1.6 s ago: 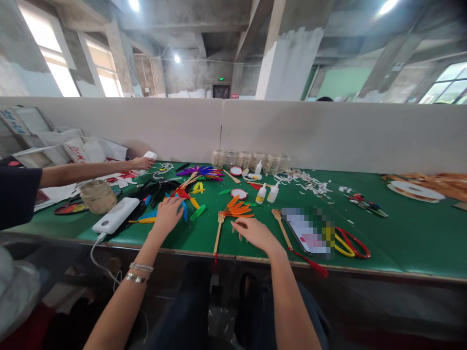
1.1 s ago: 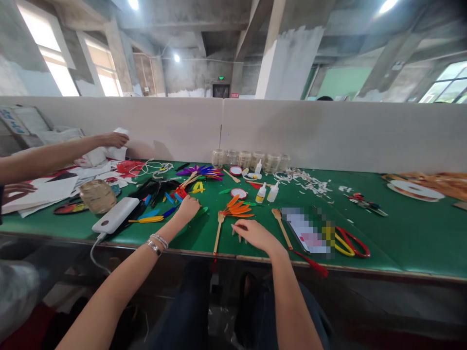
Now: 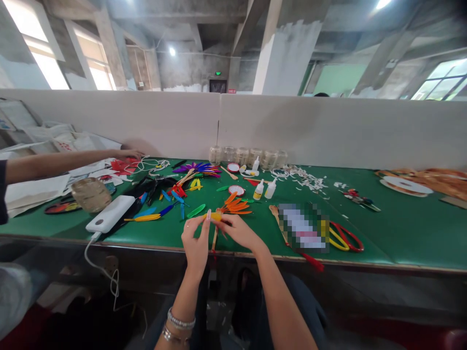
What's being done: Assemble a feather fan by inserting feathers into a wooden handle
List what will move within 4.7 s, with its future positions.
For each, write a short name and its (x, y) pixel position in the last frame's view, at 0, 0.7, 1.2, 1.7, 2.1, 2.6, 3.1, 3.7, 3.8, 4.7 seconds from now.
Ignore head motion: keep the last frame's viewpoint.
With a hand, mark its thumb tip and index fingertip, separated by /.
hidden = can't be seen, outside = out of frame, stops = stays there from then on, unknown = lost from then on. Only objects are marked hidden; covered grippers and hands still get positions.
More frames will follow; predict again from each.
yellow feather: (216, 216) (228, 204) (222, 204) (224, 203) (225, 203) (222, 204) (222, 203) (236, 201) (235, 201) (226, 200)
left hand: (208, 220)/(209, 216) (216, 222)/(218, 234) (218, 223)/(217, 231) (215, 218)/(217, 220) (213, 219)/(218, 228) (216, 226)/(217, 236) (216, 231)/(218, 240) (226, 240)/(225, 257) (233, 246)/(230, 261) (215, 227)/(218, 231)
right hand: (215, 221)/(217, 231) (218, 214)/(210, 218) (215, 213)/(214, 219) (216, 213)/(211, 211) (217, 212)/(211, 213) (216, 215)/(212, 216) (216, 216)/(212, 220) (231, 206)/(228, 204) (231, 207)/(228, 206) (219, 208)/(217, 214)

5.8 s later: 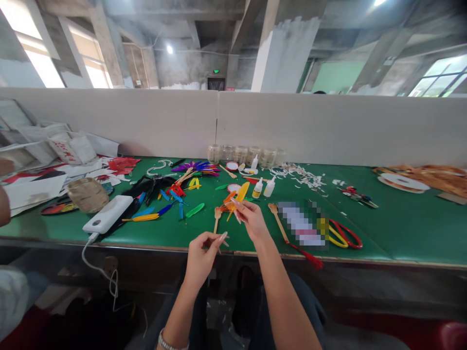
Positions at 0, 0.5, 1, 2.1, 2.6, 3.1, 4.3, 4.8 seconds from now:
wooden fan handle with orange feathers: (218, 213) (218, 213) (218, 213) (218, 213) (218, 213) (219, 214) (229, 209) (230, 211)
yellow feather: (242, 194) (240, 195) (242, 195) (244, 192) (242, 193) (245, 192) (263, 193) (259, 188)
left hand: (223, 236)/(224, 241) (223, 233)/(228, 235) (217, 227)/(215, 232) (167, 243)/(164, 225) (169, 249)/(160, 267) (223, 229)/(214, 231) (221, 234)/(221, 237) (222, 236)/(222, 238)
right hand: (233, 202)/(229, 206) (232, 203)/(227, 205) (233, 201)/(227, 206) (235, 200)/(229, 205) (232, 200)/(227, 205) (237, 200)/(230, 197) (250, 194)/(247, 197) (245, 193)/(244, 199)

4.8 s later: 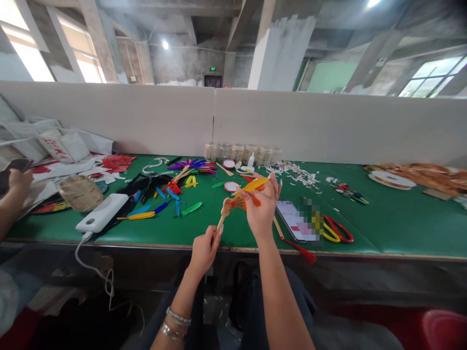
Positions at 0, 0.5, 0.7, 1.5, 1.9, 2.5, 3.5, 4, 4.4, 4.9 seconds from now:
wooden fan handle with orange feathers: (226, 207) (228, 209) (229, 209) (235, 216) (234, 215) (234, 215) (224, 204) (224, 204) (216, 206) (216, 213)
yellow feather: (255, 185) (256, 184) (257, 184) (268, 195) (268, 195) (264, 198) (242, 181) (243, 182) (226, 190) (222, 197)
left hand: (219, 232)/(218, 235) (219, 233)/(218, 237) (219, 233)/(218, 237) (222, 237)/(220, 242) (221, 237)/(219, 243) (221, 237)/(219, 243) (218, 230)/(216, 234) (218, 229)/(216, 234) (216, 223)/(213, 237) (213, 219)/(202, 223)
right hand: (241, 189)/(240, 196) (244, 189)/(242, 192) (243, 190)/(242, 192) (257, 195)/(260, 206) (257, 195)/(257, 204) (273, 190)/(272, 193) (232, 200)/(229, 207) (231, 201)/(230, 206) (243, 196)/(249, 217) (240, 207)/(245, 218)

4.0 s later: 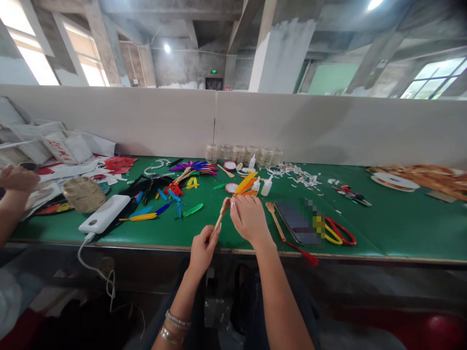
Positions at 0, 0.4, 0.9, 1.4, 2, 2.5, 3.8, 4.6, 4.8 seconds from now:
wooden fan handle with orange feathers: (225, 205) (217, 208) (217, 214) stops
yellow feather: (244, 184) (227, 192) (223, 198) stops
yellow feather: (143, 217) (143, 217) (143, 217) (143, 217) (146, 218) hidden (168, 206) (174, 207) (173, 194)
light blue feather: hidden hidden hidden hidden hidden hidden (204, 202) (184, 208) (187, 215)
left hand: (219, 231)/(217, 236) (218, 224)/(215, 239) (215, 221)/(203, 224) (166, 192)/(155, 191) (149, 220)/(143, 212) (148, 208)/(144, 209) (161, 194)/(164, 198) (173, 197)/(177, 198) (183, 202)/(183, 203)
right hand: (232, 203)/(232, 207) (244, 197)/(250, 218) (241, 209)/(246, 220) (232, 210)/(246, 228) (232, 214)/(242, 229) (229, 215)/(242, 229) (191, 212)/(197, 228) (185, 215)/(186, 225) (188, 210)/(188, 220)

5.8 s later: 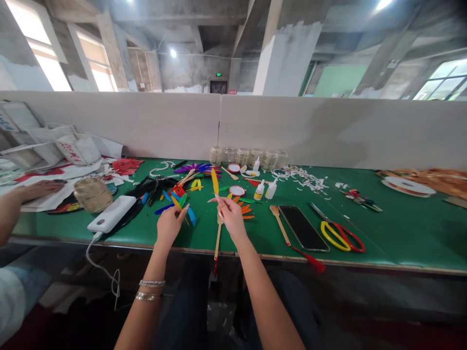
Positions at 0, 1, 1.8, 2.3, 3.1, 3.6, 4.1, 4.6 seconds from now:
yellow feather: (215, 182) (163, 196) (180, 201) (186, 199) (167, 203) (190, 202) (200, 200) (207, 201)
yellow feather: (176, 202) (176, 212) stops
left hand: (188, 207)/(178, 218) (179, 197)/(182, 196) (196, 205)/(198, 208) (200, 206)/(202, 210) (182, 201)/(184, 200) (200, 205)/(202, 201) (214, 206)/(218, 207) (217, 207)/(221, 209)
right hand: (218, 196)/(212, 201) (206, 220)/(209, 227) (202, 226)/(204, 228) (201, 227)/(204, 234) (220, 205)/(215, 210) (229, 226)/(233, 238) (220, 221)/(225, 235) (219, 226)/(228, 239)

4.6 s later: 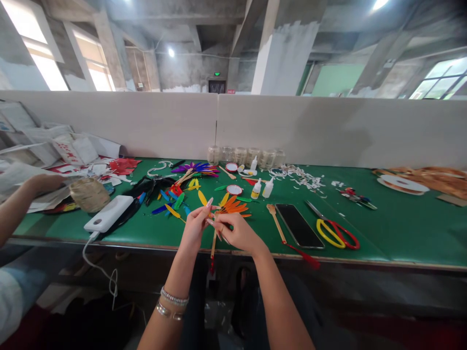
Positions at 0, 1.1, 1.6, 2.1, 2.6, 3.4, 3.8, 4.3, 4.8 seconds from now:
wooden fan handle with orange feathers: (217, 217) (217, 217) (217, 217) (217, 217) (217, 217) (214, 217) (217, 215) (213, 205) (224, 213)
yellow feather: (224, 200) (224, 200) (224, 200) (224, 200) (224, 200) (224, 200) (224, 200) (225, 179) (247, 191)
yellow feather: (203, 199) (256, 178) (240, 185) (229, 192) (206, 206) (250, 191) (263, 186) (278, 200) (256, 188)
left hand: (212, 205)/(216, 208) (206, 205)/(209, 206) (220, 214)/(212, 216) (211, 210)/(216, 209) (213, 217)/(219, 212) (219, 225)/(212, 221) (216, 226)/(215, 232) (213, 223)/(214, 226) (219, 232)/(219, 236)
right hand: (214, 224)/(223, 237) (245, 193)/(248, 207) (236, 200)/(243, 214) (227, 199)/(225, 207) (224, 207)/(221, 212) (246, 193)/(245, 205) (249, 191)/(242, 202) (251, 195)/(241, 196) (245, 195)/(248, 184)

